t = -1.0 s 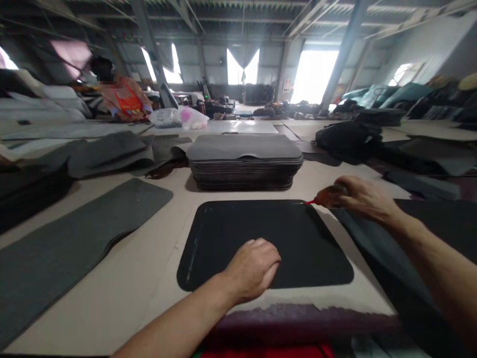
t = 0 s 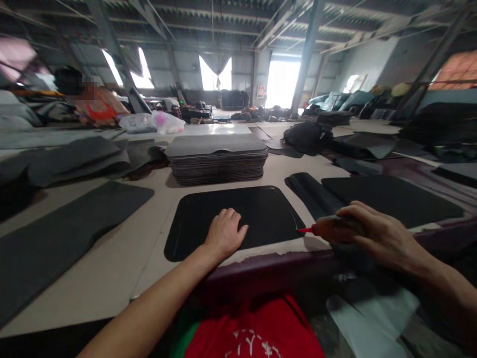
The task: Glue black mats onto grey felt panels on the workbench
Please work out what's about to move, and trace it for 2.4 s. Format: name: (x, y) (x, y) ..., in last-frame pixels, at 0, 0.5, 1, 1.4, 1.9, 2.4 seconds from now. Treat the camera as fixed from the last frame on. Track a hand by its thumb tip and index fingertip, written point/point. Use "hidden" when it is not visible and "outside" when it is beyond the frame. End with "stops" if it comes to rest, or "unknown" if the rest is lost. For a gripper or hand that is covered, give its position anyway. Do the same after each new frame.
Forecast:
glue bottle with red nozzle: (333, 230) (286, 233) (220, 232) (201, 223) (210, 230) (200, 222)
left hand: (246, 226)/(241, 223) (224, 221)/(226, 226) (167, 228)/(177, 223) (160, 246)/(173, 238) stops
right hand: (340, 229)/(336, 221) (291, 233)/(290, 225) (223, 233)/(224, 225) (204, 223)/(205, 214) (213, 228)/(212, 221) (207, 220)/(206, 212)

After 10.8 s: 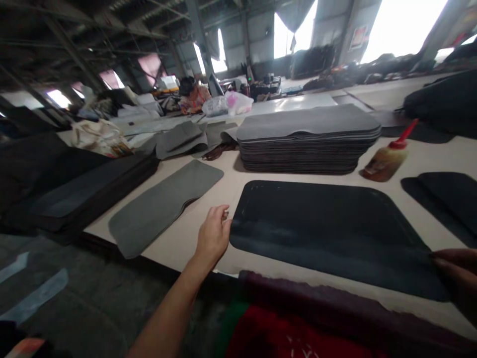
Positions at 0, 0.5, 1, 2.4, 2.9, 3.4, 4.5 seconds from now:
glue bottle with red nozzle: (386, 161) (386, 161) (386, 161) (386, 161) (375, 183) (359, 213) (264, 230)
dark fabric strip: hidden (331, 253) (313, 246) hidden (323, 249) stops
left hand: (227, 220)/(228, 208) (360, 331)/(322, 244) (282, 287)/(259, 232) unknown

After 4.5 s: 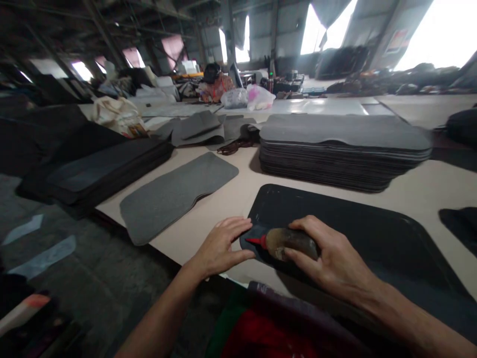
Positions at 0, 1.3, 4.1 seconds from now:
glue bottle with red nozzle: (286, 244) (278, 241) outside
right hand: (291, 247)/(289, 234) (284, 243)/(282, 243) outside

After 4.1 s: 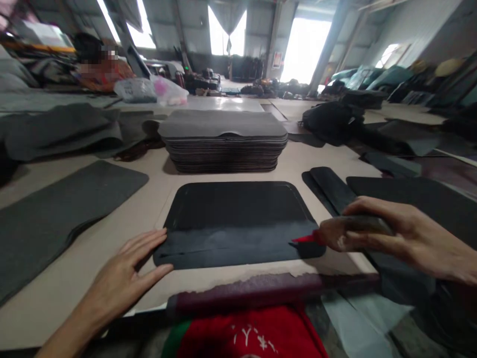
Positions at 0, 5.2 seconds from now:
grey felt panel: (60, 219) outside
left hand: (170, 266)/(167, 237) outside
right hand: (344, 234)/(346, 225) (198, 204)/(203, 201)

